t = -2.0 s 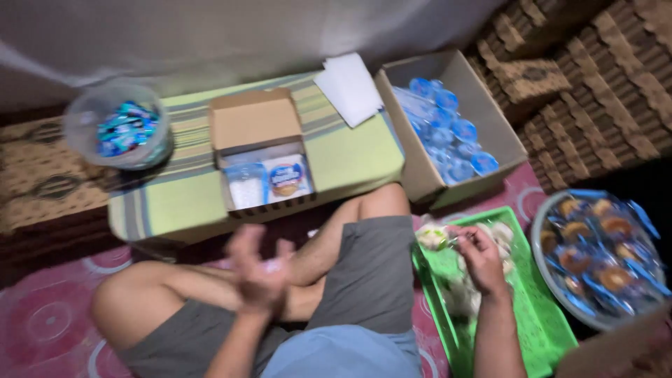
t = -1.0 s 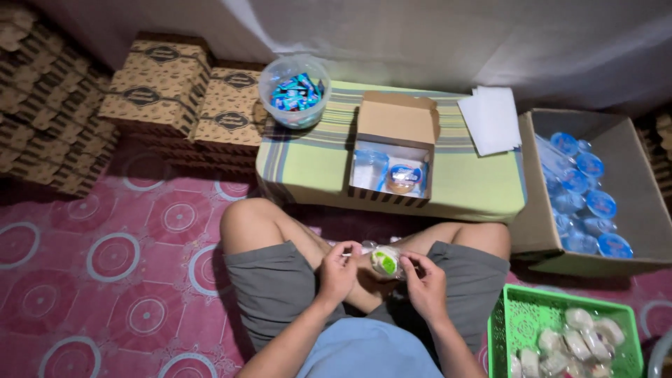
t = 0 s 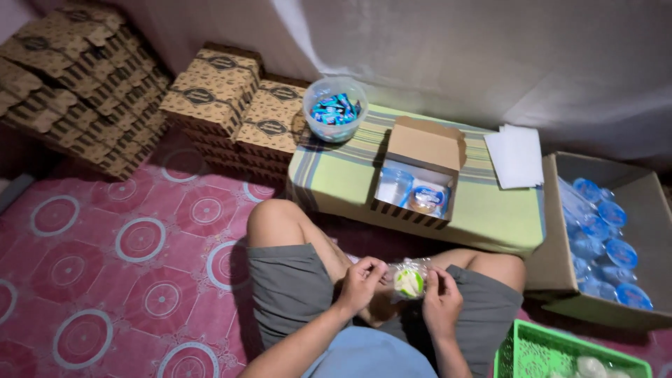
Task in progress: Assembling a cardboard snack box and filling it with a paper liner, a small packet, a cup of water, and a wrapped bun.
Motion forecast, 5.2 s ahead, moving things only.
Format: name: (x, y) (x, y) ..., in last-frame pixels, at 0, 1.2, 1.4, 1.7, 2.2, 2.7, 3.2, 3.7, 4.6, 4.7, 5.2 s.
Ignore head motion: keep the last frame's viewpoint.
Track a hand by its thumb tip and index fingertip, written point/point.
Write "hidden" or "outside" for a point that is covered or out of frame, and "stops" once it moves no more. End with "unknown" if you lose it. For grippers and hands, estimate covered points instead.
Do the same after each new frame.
plastic-wrapped white and green bun: (408, 281) (399, 280) (407, 276) (408, 277) (418, 283) (408, 282) (409, 282) (401, 284) (406, 278) (403, 274) (390, 259)
left hand: (383, 268)/(387, 270) (391, 276)/(390, 266) (386, 288)/(390, 273) (383, 280)/(386, 282) (382, 294)/(387, 275) (384, 278)/(386, 276) (390, 273)/(392, 268) (392, 276)/(393, 273) (379, 261)/(382, 267) (383, 260)/(386, 266) (370, 248)/(377, 253)
right hand: (432, 275)/(430, 269) (420, 288)/(417, 283) (436, 280)/(429, 277) (441, 277)/(433, 275) (449, 278)/(441, 278) (440, 279)/(433, 279) (439, 278)/(431, 277) (414, 277)/(413, 275) (429, 258)/(423, 259) (438, 255)/(432, 248) (404, 285)/(408, 281)

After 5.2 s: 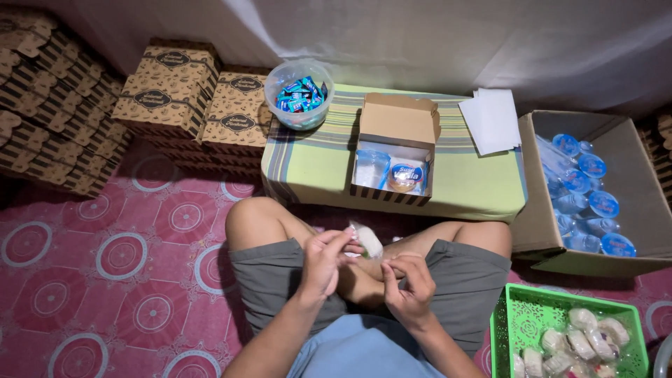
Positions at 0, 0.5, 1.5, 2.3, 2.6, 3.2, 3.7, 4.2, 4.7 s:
plastic-wrapped white and green bun: (369, 242) (389, 273) (387, 266) (370, 252) (369, 253) (370, 254) (339, 228) (357, 242) (374, 235)
left hand: (347, 233)/(355, 237) (367, 259)/(372, 245) (366, 257)/(367, 250) (347, 240)/(352, 240) (348, 242)/(353, 240) (350, 245)/(353, 243) (319, 229)/(323, 226) (332, 233)/(336, 234) (354, 260)/(352, 227)
right hand: (384, 266)/(388, 262) (409, 256)/(408, 254) (412, 247)/(410, 245) (389, 265)/(388, 248) (382, 277)/(387, 250) (389, 268)/(401, 255) (415, 255)/(426, 251) (380, 264)/(373, 270) (395, 255)/(386, 254)

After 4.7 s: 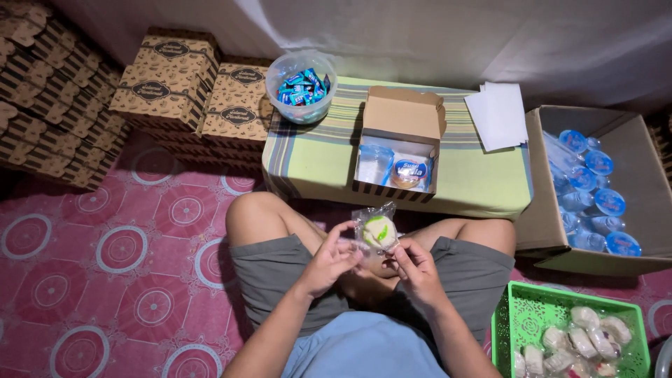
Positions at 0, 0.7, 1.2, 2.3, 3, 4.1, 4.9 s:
plastic-wrapped white and green bun: (379, 232) (384, 250) (368, 283) (369, 285) (369, 279) (373, 288) (365, 269)
left hand: (358, 257)/(356, 223) (348, 259)/(344, 235) (365, 260)/(367, 255) (366, 268)/(370, 262) (365, 267)/(366, 265) (371, 276)/(374, 273) (362, 261)/(362, 258)
right hand: (400, 252)/(391, 251) (408, 251)/(400, 260) (414, 255)/(411, 259) (410, 264)/(407, 264) (379, 279)/(380, 276) (389, 288)/(383, 278) (409, 275)/(412, 270)

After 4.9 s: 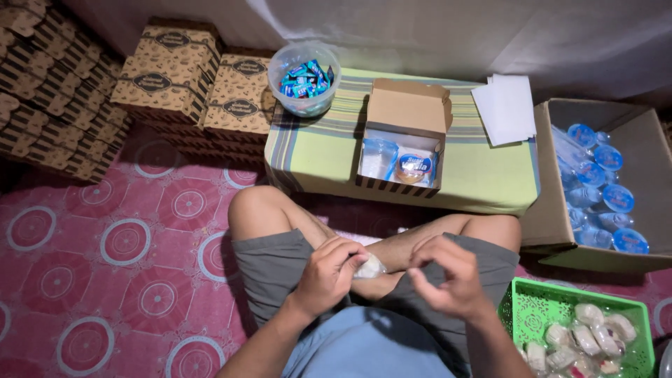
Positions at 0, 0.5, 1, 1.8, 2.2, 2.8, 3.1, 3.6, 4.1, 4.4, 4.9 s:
plastic-wrapped white and green bun: (368, 267) (372, 269) (374, 269) (375, 268) (376, 275) (374, 273) (374, 273) (378, 279) (384, 280) (373, 270) (378, 283)
left hand: (364, 259)/(364, 255) (372, 264)/(369, 259) (377, 266)/(374, 263) (373, 267)/(378, 262) (373, 271)/(382, 269) (367, 269)/(375, 265) (369, 269)/(379, 267) (377, 274)/(386, 267) (391, 277)/(393, 267) (362, 271)/(375, 265) (371, 275)/(378, 268)
right hand: (412, 273)/(415, 268) (382, 272)/(383, 266) (386, 272)/(385, 269) (388, 274)/(388, 269) (390, 274)/(391, 276) (396, 278)/(395, 274) (389, 277)/(390, 276) (394, 274)/(394, 276) (403, 267)/(403, 273) (408, 268)/(406, 260) (394, 286)/(389, 273)

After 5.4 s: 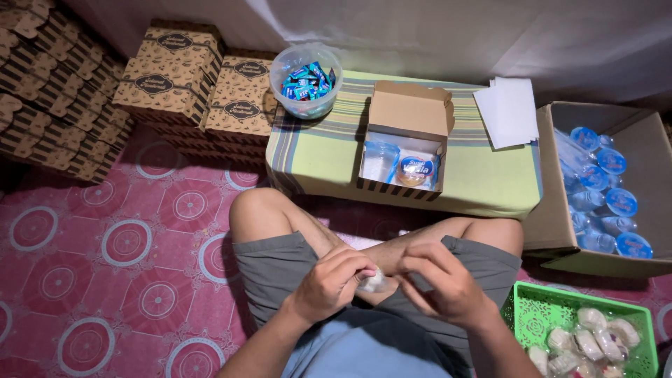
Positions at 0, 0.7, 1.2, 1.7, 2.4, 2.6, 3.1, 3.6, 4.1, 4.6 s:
plastic-wrapped white and green bun: (373, 279) (376, 286) (369, 277) (375, 257) (381, 250) (378, 251) (378, 252) (389, 243) (382, 236) (395, 219)
left hand: (366, 274)/(373, 269) (372, 276)/(364, 267) (368, 270)/(358, 258) (351, 257)/(350, 244) (367, 255)/(370, 238) (367, 254)/(375, 248) (349, 243)/(351, 224) (351, 235)/(341, 217) (373, 245)/(378, 225) (379, 205)/(382, 204)
right hand: (402, 279)/(400, 266) (389, 284)/(384, 274) (381, 277)/(378, 266) (398, 254)/(398, 251) (412, 241)/(404, 224) (391, 252)/(389, 234) (391, 255)/(390, 238) (407, 233)/(397, 229) (402, 241)/(415, 210) (418, 212)/(417, 212)

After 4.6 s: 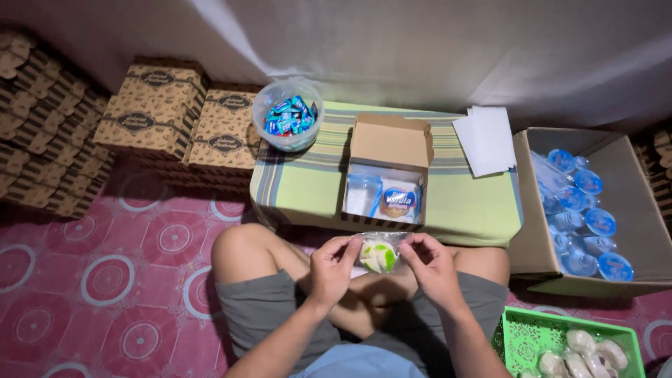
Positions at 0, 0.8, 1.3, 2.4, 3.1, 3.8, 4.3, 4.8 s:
plastic-wrapped white and green bun: (378, 255) (404, 178) (402, 177) (399, 181) (398, 180) (400, 186) (401, 181) (395, 182)
left hand: (361, 243)/(364, 241) (394, 168)/(398, 147) (400, 192)/(400, 167) (389, 204)/(391, 176) (390, 198)/(394, 170) (394, 206)/(391, 174) (393, 196)/(391, 170) (427, 225)/(427, 212)
right hand: (400, 246)/(400, 246) (422, 172)/(429, 172) (415, 191)/(413, 172) (410, 195)/(409, 175) (410, 195)/(411, 178) (410, 203)/(410, 176) (412, 194)/(411, 173) (407, 200)/(409, 179)

